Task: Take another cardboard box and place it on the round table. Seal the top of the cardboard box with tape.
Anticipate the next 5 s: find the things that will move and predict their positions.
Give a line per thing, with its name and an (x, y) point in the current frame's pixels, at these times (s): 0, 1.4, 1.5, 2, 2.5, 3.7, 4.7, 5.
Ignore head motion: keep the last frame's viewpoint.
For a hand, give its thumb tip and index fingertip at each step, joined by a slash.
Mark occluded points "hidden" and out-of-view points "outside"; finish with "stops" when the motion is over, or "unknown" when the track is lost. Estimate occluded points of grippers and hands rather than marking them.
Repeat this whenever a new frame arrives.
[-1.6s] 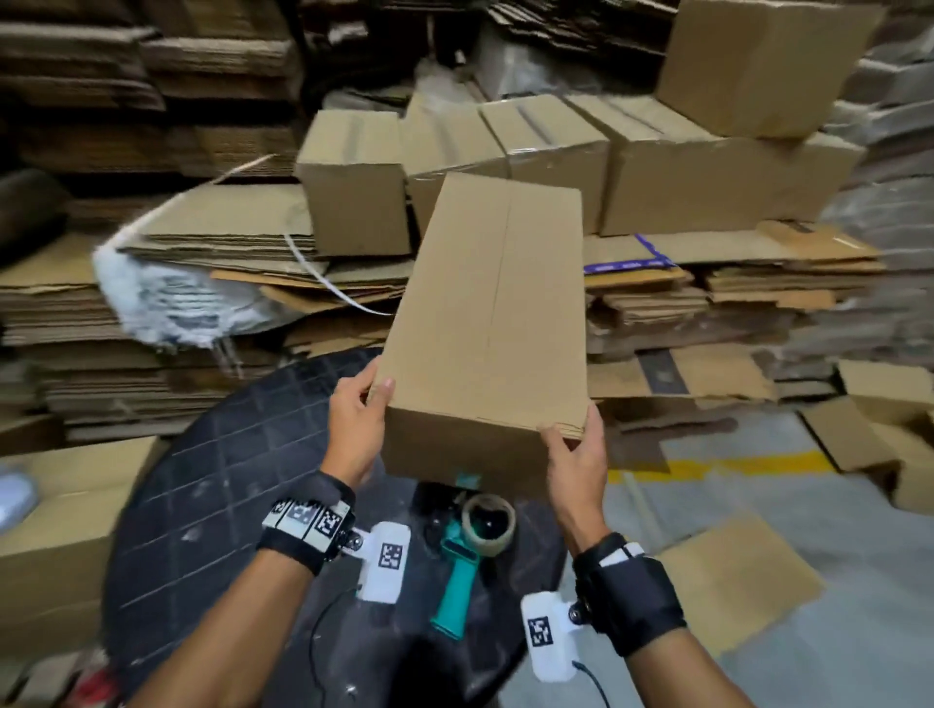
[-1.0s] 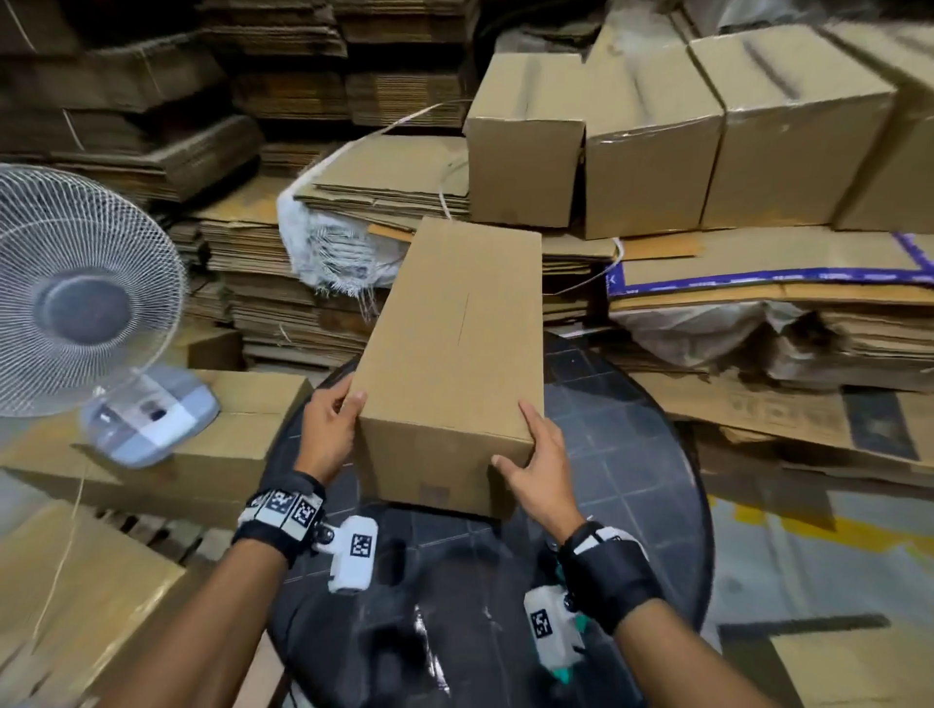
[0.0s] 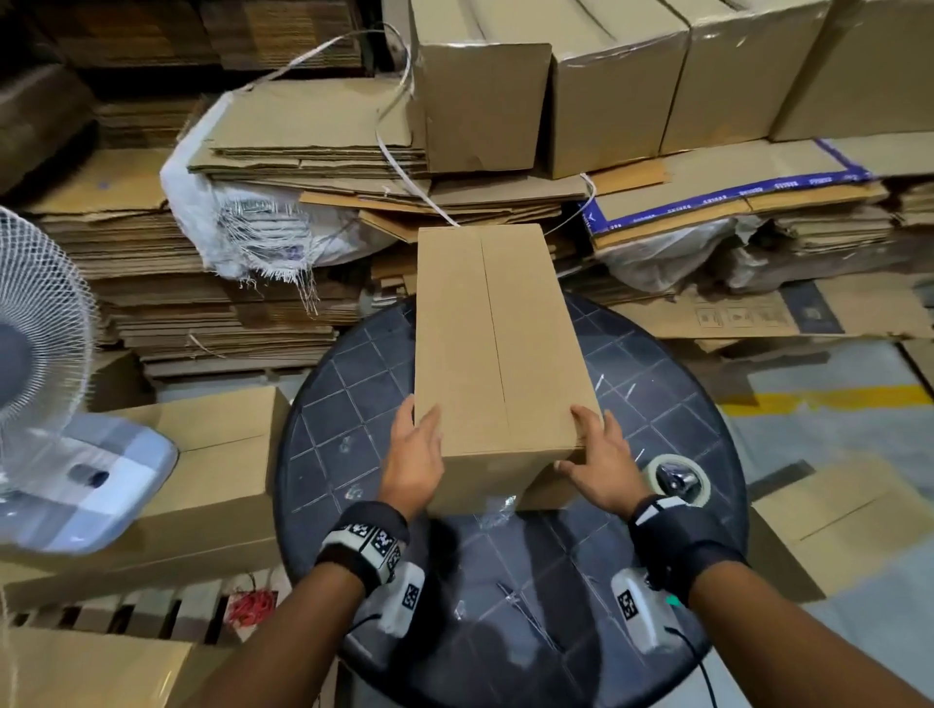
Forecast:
long brown cardboard box: (499, 365) (488, 379) (483, 386) (470, 389) (469, 411) (527, 428) stops
teal tape dispenser with clear tape roll: (673, 504) (699, 472) (712, 452) (695, 406) (680, 379) (513, 353) (551, 368) (450, 356)
left hand: (432, 432)/(435, 407) (622, 438)/(554, 392) (641, 436)/(567, 395) (435, 376)/(395, 348) (438, 430)/(408, 418) (437, 384)/(451, 370) (420, 416)/(420, 399) (337, 387)/(333, 374)
right hand: (558, 465)/(576, 408) (679, 466)/(673, 477) (686, 444)/(682, 457) (641, 429)/(643, 432) (636, 406)/(646, 419) (519, 411)/(532, 419) (581, 418)/(585, 414) (483, 394)/(485, 387)

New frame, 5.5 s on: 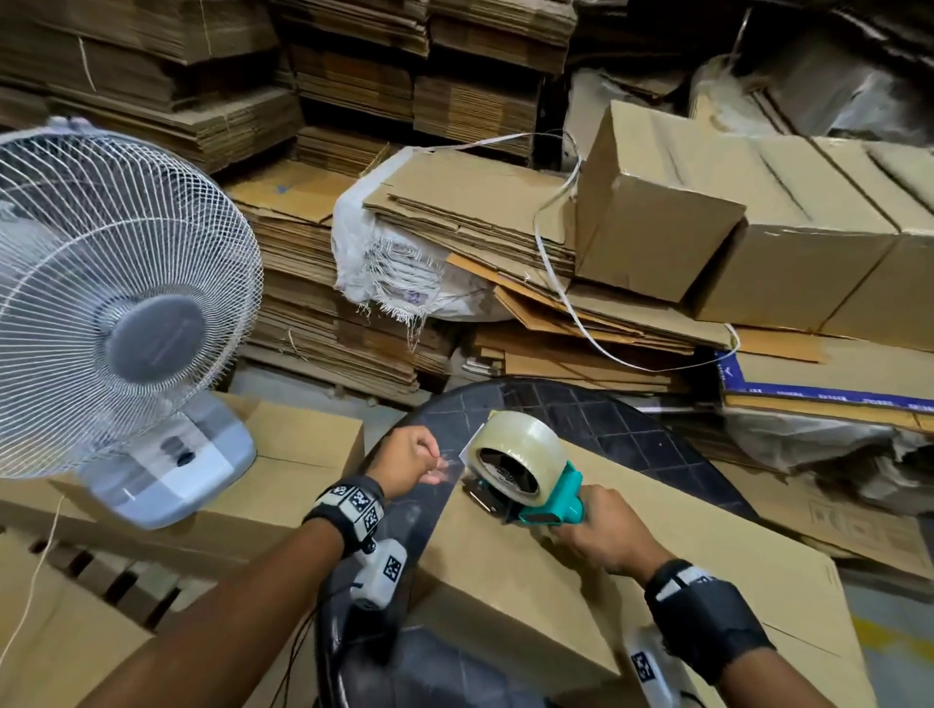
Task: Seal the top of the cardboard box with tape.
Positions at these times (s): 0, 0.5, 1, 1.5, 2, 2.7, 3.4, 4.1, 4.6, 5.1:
teal tape dispenser with clear tape roll: (525, 477) (525, 479) (522, 481) (582, 516) (567, 513) (635, 540) (694, 567) (728, 585) (699, 541) (798, 591)
left hand: (429, 465)/(433, 460) (419, 479)/(434, 457) (456, 485)/(461, 478) (454, 491)/(477, 490) (502, 525)/(486, 467) (505, 530)/(489, 468) (509, 526)/(491, 474) outside/(649, 578) (657, 662)/(618, 533) (645, 657)/(621, 532)
right hand: (542, 526)/(552, 521) (540, 527)/(548, 519) (539, 528)/(549, 517) (601, 570)/(605, 554) (604, 549)/(616, 534) (662, 588)/(682, 580) (721, 612)/(733, 606) (771, 638)/(777, 615) (736, 593)/(743, 576) (831, 645)/(832, 634)

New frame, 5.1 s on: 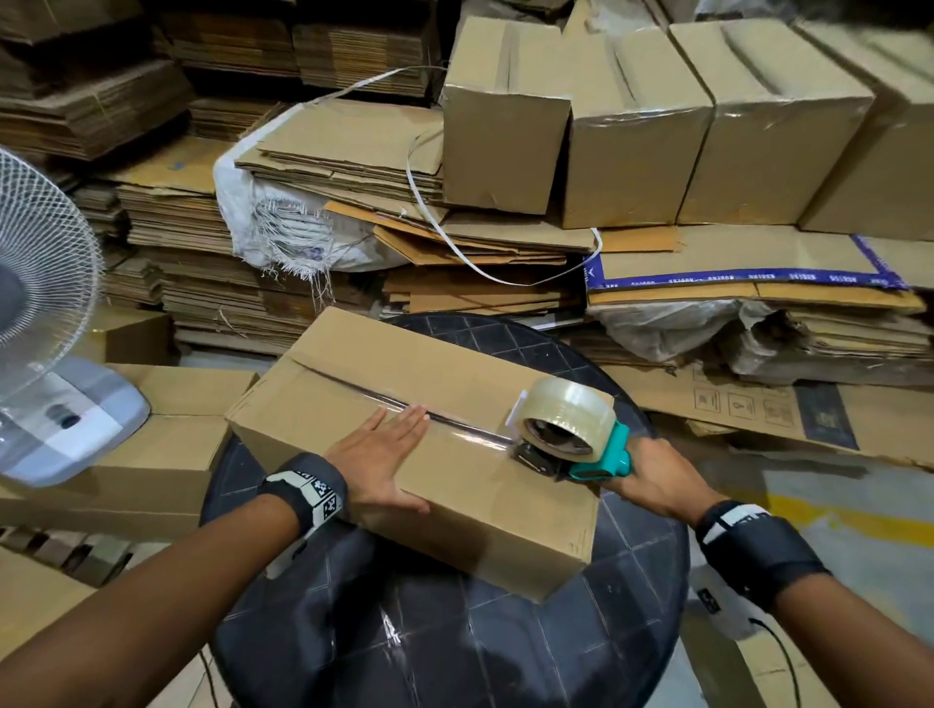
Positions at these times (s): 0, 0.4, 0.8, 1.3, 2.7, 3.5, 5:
long brown cardboard box: (423, 445) (410, 437) (410, 437) (401, 433) (407, 425) (385, 417) (376, 401)
teal tape dispenser with clear tape roll: (571, 436) (557, 429) (545, 421) (578, 424) (643, 454) (623, 441) (640, 498)
left hand: (429, 507)/(428, 414) (409, 495)/(412, 401) (460, 464)/(447, 401) (462, 460)/(447, 405) (551, 493)/(529, 419) (553, 514)/(546, 423) (512, 500)/(521, 432)
right hand: (589, 474)/(600, 468) (562, 472)/(575, 460) (556, 463)/(566, 452) (622, 467)/(623, 461) (684, 508)/(694, 499) (658, 492)/(666, 483) (663, 549)/(673, 540)

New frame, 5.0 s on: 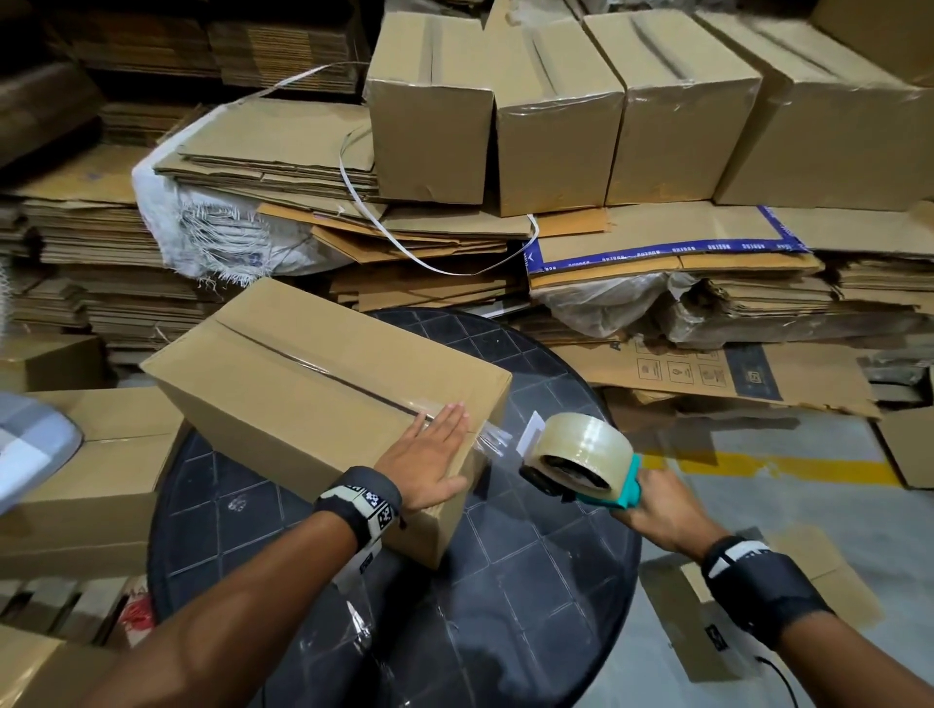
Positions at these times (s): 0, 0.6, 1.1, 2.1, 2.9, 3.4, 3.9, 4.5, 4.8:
teal tape dispenser with clear tape roll: (584, 463) (525, 456) (566, 497) (573, 509) stops
left hand: (463, 479)/(468, 414) (463, 480)/(469, 414) (465, 477)/(468, 414) (440, 445)/(448, 399) (419, 439)/(438, 404) (417, 441)/(434, 403) (444, 458)/(453, 409) (462, 451)/(459, 404) (454, 466)/(465, 418)
right hand: (606, 507)/(615, 497) (570, 494)/(575, 484) (566, 547)/(568, 554) (510, 427)/(489, 432) (482, 422)/(473, 434) (476, 421)/(478, 434) (493, 427)/(472, 420) (504, 429)/(485, 424) (501, 424)/(483, 422)

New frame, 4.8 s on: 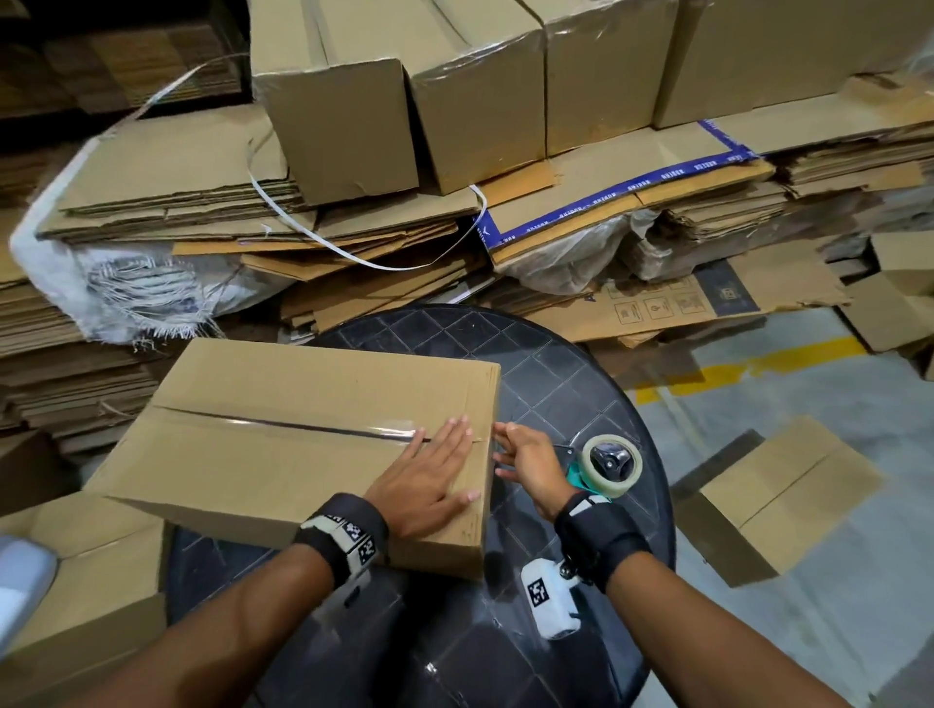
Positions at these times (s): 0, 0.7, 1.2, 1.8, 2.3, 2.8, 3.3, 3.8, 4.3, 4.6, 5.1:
long brown cardboard box: (309, 450) (305, 456) (262, 488) (220, 506) stops
left hand: (478, 490)/(473, 431) (408, 469)/(389, 420) (428, 480)/(412, 427) (454, 473)/(428, 412) (374, 484)/(364, 428) (326, 490)/(326, 432) (246, 486)/(235, 444) (243, 487)/(238, 445) (244, 485)/(239, 443) (243, 486)/(238, 444) (333, 472)/(293, 437)
right hand: (511, 426)/(491, 428) (469, 460)/(466, 434) (469, 441)/(472, 414) (503, 452)/(484, 435) (488, 447)/(489, 451) (420, 458)/(456, 415) (269, 482)/(319, 440) (403, 431)/(468, 404) (449, 417)/(479, 424) (476, 414)/(488, 431) (438, 460)/(444, 437)

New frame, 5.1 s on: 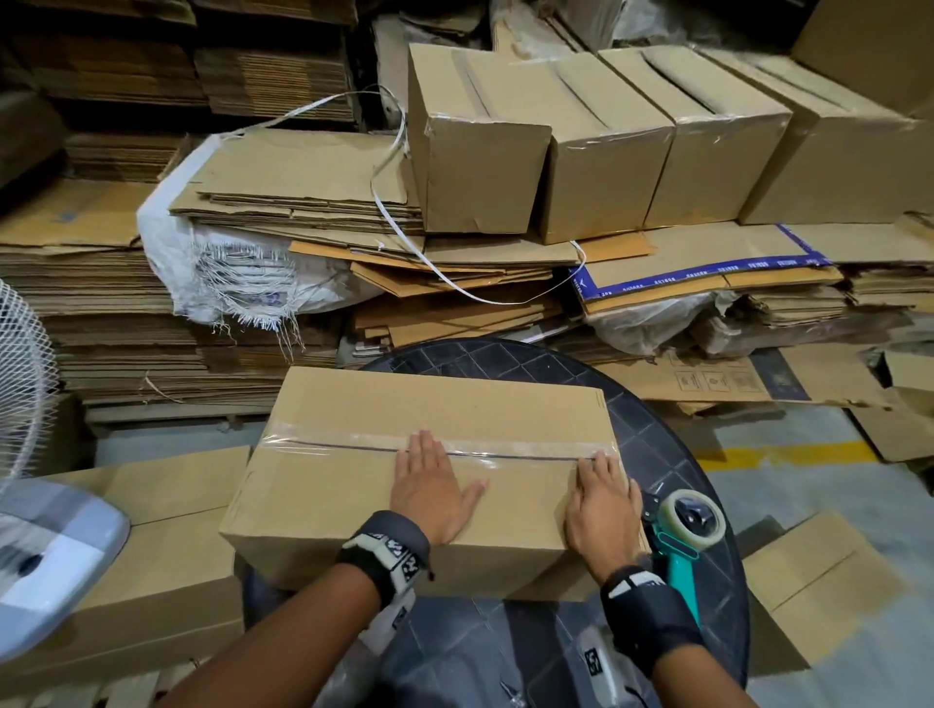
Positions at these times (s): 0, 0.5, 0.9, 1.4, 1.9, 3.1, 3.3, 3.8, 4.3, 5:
left hand: (482, 475)/(434, 437) (442, 488)/(416, 444) (407, 494)/(372, 448) (332, 490)/(297, 448) (347, 500)/(324, 451) (341, 492)/(321, 449) (345, 489)/(320, 448) (300, 470)/(280, 455) (278, 471)/(287, 491) (347, 485)/(328, 451)
right hand: (579, 481)/(576, 461) (593, 470)/(590, 447) (463, 504)/(467, 480) (482, 486)/(491, 461) (359, 492)/(382, 454) (575, 427)/(618, 410) (604, 419)/(603, 427) (618, 421)/(611, 438) (592, 428)/(608, 408) (441, 470)/(465, 435)

